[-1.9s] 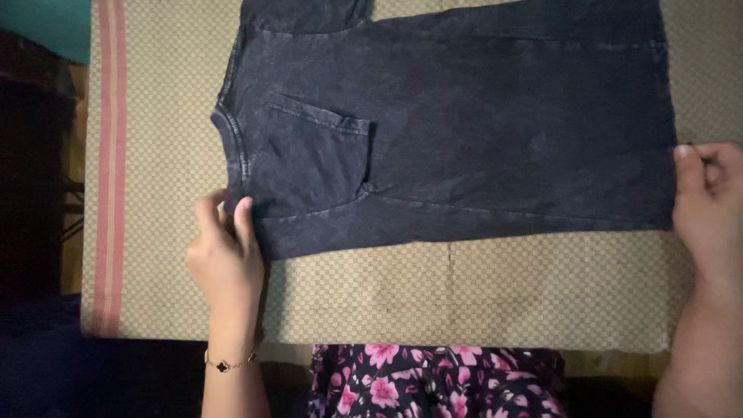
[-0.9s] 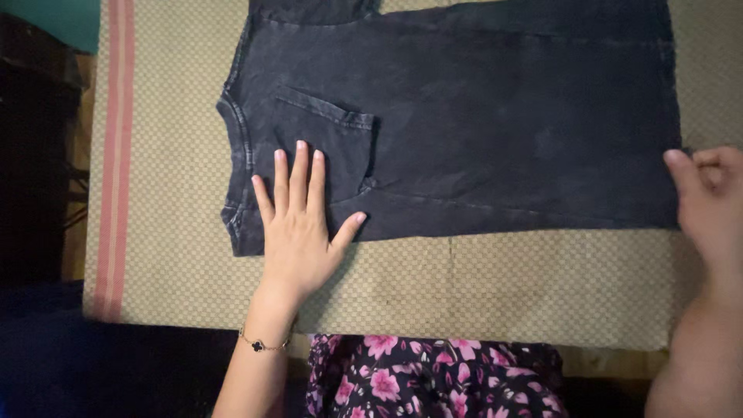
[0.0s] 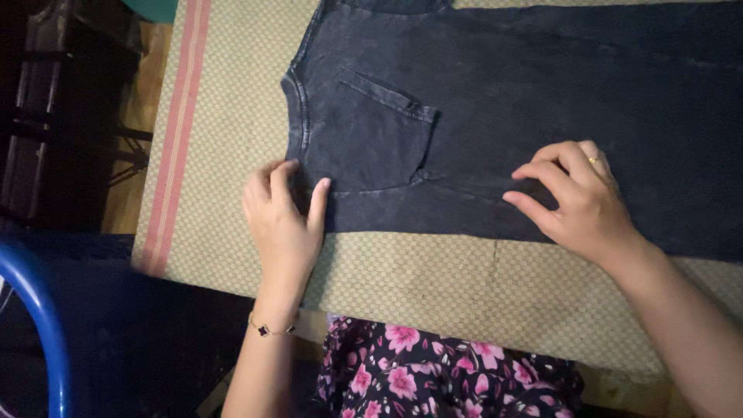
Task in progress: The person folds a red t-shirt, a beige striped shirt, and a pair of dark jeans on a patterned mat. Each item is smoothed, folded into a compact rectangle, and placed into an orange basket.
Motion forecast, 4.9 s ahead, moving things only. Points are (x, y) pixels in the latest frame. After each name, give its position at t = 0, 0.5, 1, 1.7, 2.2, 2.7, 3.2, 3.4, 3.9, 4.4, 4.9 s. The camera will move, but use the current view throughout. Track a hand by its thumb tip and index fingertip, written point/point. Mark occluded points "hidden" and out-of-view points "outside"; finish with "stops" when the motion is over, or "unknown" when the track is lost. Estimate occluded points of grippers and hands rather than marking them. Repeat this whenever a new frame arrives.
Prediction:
dark navy t-shirt: (513, 135) (514, 134) (499, 135) (507, 129) (507, 129) (507, 129) (507, 129) (507, 129) (496, 137) (487, 152) (492, 156)
left hand: (328, 180)/(294, 156) (299, 174)/(283, 174) (360, 193)/(343, 180) (532, 235)/(549, 174) (530, 189)/(530, 163) (494, 217)/(515, 156) (400, 38)/outside (364, 8)/outside (338, 11)/outside (287, 92)/(280, 88) (292, 60)/(272, 47)
right hand: (508, 194)/(519, 172) (537, 187)/(558, 178) (647, 180)/(668, 177) (640, 235)/(676, 173) (670, 218)/(721, 169) (599, 202)/(628, 129) (562, 71)/(571, 23) (619, 47)/(620, 8) (653, 72)/(670, 71) (655, 129)/(656, 125) (732, 141)/(729, 110)

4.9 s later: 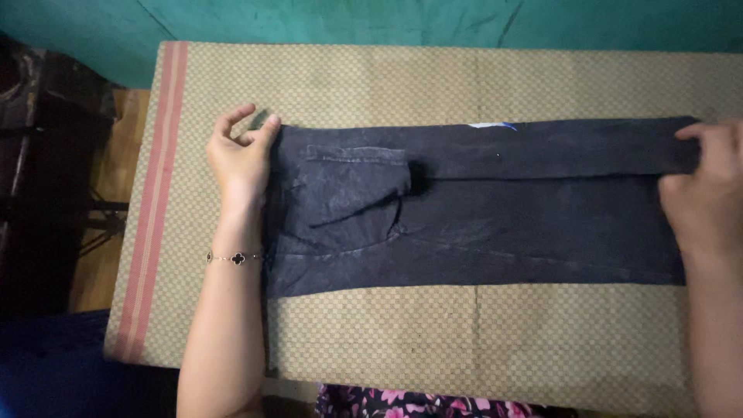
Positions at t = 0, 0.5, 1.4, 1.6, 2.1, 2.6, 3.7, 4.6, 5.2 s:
left hand: (274, 119)/(254, 107) (287, 120)/(285, 113) (266, 107)/(274, 107) (272, 106)/(270, 106) (269, 105)/(262, 105) (272, 107)/(266, 108) (370, 124)/(358, 85) (274, 92)/(236, 77) (275, 98)/(254, 85)
right hand: (690, 181)/(683, 154) (480, 210)/(487, 164) (715, 117)/(706, 124) (716, 104)/(698, 126) (692, 118)/(687, 139) (717, 118)/(706, 133) (538, 172)/(558, 113) (660, 174)/(652, 170) (674, 186)/(672, 176)

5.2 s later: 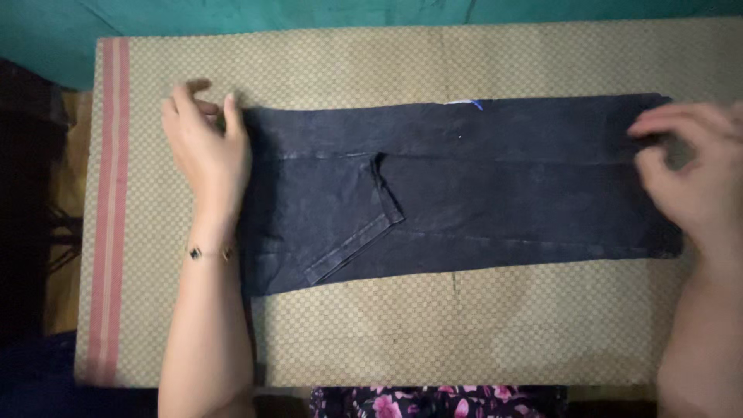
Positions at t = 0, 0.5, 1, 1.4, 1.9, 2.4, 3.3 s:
left hand: (232, 100)/(206, 88) (338, 143)/(322, 97) (456, 227)/(447, 199) (463, 233)/(448, 208) (469, 244)/(469, 210) (359, 238)/(341, 198) (277, 275)/(243, 255)
right hand: (645, 159)/(642, 149) (616, 133)/(650, 90) (619, 204)/(632, 175) (645, 204)/(656, 182) (677, 221)/(669, 169) (665, 194)/(685, 160) (491, 210)/(515, 174)

